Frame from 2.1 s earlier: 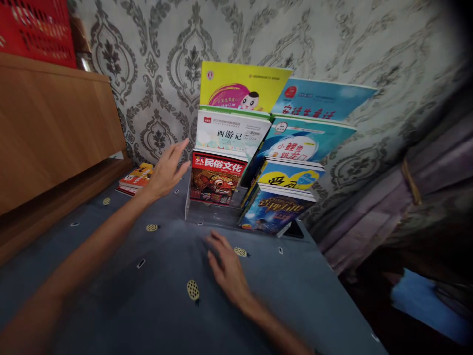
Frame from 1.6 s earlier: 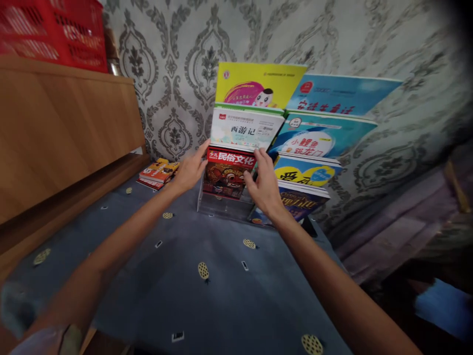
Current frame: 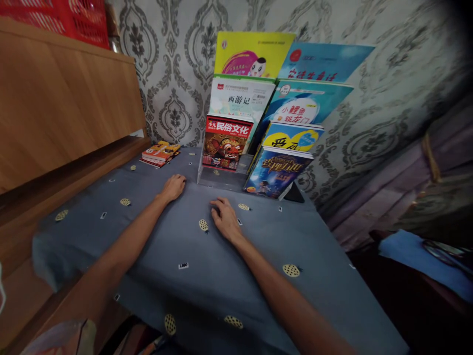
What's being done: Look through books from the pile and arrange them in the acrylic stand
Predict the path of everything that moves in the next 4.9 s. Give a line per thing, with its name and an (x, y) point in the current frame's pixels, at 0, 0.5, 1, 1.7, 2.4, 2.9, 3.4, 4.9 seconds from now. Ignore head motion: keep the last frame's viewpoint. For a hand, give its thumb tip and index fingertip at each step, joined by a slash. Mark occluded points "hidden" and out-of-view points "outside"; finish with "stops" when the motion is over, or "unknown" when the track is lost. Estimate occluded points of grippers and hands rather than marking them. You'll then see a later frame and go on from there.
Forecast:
orange and yellow paperback book: (161, 151) (161, 151) (161, 151) (161, 151) (162, 151) (162, 149) (163, 171) (174, 196)
left hand: (183, 183)/(186, 182) (183, 183)/(186, 183) (184, 183)/(187, 183) (172, 166)/(173, 166) (171, 159)/(163, 159) (167, 159)/(165, 160) (176, 183)/(171, 183) (171, 184)/(170, 182)

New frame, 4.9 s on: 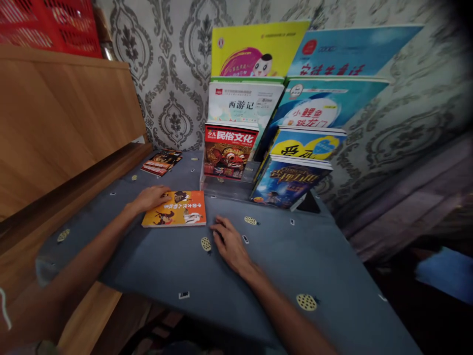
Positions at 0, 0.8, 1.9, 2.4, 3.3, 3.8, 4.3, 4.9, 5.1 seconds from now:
orange and yellow paperback book: (176, 208) (212, 236) stops
left hand: (171, 197)/(171, 194) (197, 229)/(191, 227) (220, 209)/(225, 197) (231, 210)/(236, 200) (208, 210)/(216, 203) (232, 224)/(238, 216) (248, 139)/(244, 120) (248, 131)/(236, 123) (248, 131)/(236, 124)
right hand: (216, 232)/(207, 228) (229, 230)/(222, 222) (227, 217)/(225, 206) (231, 217)/(228, 207) (234, 215)/(230, 206) (238, 219)/(232, 209) stops

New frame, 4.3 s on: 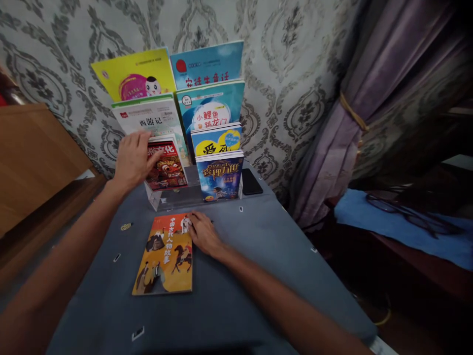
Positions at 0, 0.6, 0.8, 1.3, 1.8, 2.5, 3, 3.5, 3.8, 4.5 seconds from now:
orange and yellow paperback book: (166, 252) (166, 252) (166, 252) (166, 252) (166, 252) (166, 252) (166, 252) (167, 253) (162, 253) (152, 249)
right hand: (189, 225)/(185, 216) (189, 224)/(185, 218) (189, 224)/(185, 217) (190, 222)/(187, 219) (188, 226)/(185, 216) (192, 225)/(186, 215) (190, 224)/(184, 216) (189, 225)/(183, 217) (189, 223)/(184, 216) (186, 226)/(180, 226)

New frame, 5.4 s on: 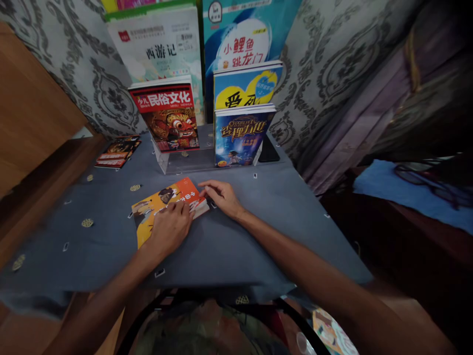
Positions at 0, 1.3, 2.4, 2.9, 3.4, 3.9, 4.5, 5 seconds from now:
left hand: (192, 211)/(187, 211) (160, 228)/(157, 209) (178, 234)/(175, 219) (170, 227)/(174, 218) (169, 228)/(172, 217) (168, 190)/(172, 179) (163, 188)/(164, 178) (160, 188)/(162, 178)
right hand: (204, 187)/(195, 187) (196, 204)/(191, 204) (188, 194)/(182, 189) (182, 201)/(176, 201) (170, 230)/(169, 209) (168, 236)/(168, 209) (176, 218)/(177, 187) (176, 228)/(179, 194)

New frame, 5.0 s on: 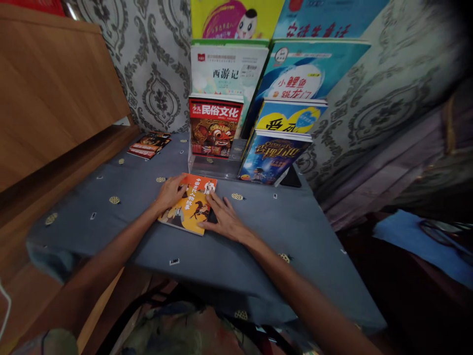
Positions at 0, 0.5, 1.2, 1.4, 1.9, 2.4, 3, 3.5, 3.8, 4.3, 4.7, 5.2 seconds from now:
orange and yellow paperback book: (189, 202) (189, 202) (197, 189) (195, 208) (195, 213) (196, 211) (196, 210) (184, 207) (184, 207) (184, 207) (184, 207) (183, 200)
left hand: (186, 184)/(188, 176) (182, 181)/(183, 179) (166, 176)/(184, 178) (168, 217)/(181, 197) (189, 211)/(193, 197) (207, 201)/(216, 196) (219, 250)/(218, 233) (203, 220)/(199, 212) (205, 217)/(201, 211) (202, 215)/(200, 214) (202, 221)/(201, 209) (176, 234)/(178, 216)
right hand: (196, 224)/(203, 195) (200, 226)/(212, 188) (220, 197)/(211, 189) (221, 209)/(208, 204) (220, 210)/(209, 208) (226, 204)/(216, 197) (223, 195)/(217, 185) (222, 195)/(215, 192) (222, 196)/(213, 192) (219, 197)/(211, 196) (215, 207)/(207, 206) (214, 198)/(209, 199)

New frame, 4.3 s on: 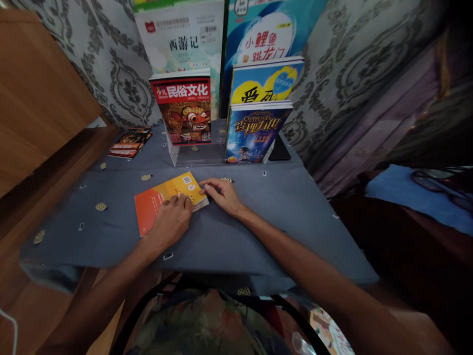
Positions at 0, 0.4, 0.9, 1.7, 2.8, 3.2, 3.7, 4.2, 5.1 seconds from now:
orange and yellow paperback book: (170, 202) (170, 202) (168, 196) (169, 194) (170, 198) (171, 204) (190, 242) (183, 220) (194, 192)
left hand: (189, 207)/(188, 206) (190, 213)/(189, 201) (167, 230)/(166, 212) (166, 222)/(169, 215) (148, 194)/(151, 191) (152, 206)/(156, 202) (173, 285)/(168, 242) (164, 231)/(168, 204) (174, 189)/(176, 181)
right hand: (204, 186)/(196, 186) (201, 196)/(194, 196) (200, 187)/(196, 189) (184, 202)/(178, 202) (177, 223)/(171, 218) (181, 239)/(175, 224) (211, 285)/(190, 272) (212, 231)/(194, 215) (210, 193)/(204, 184)

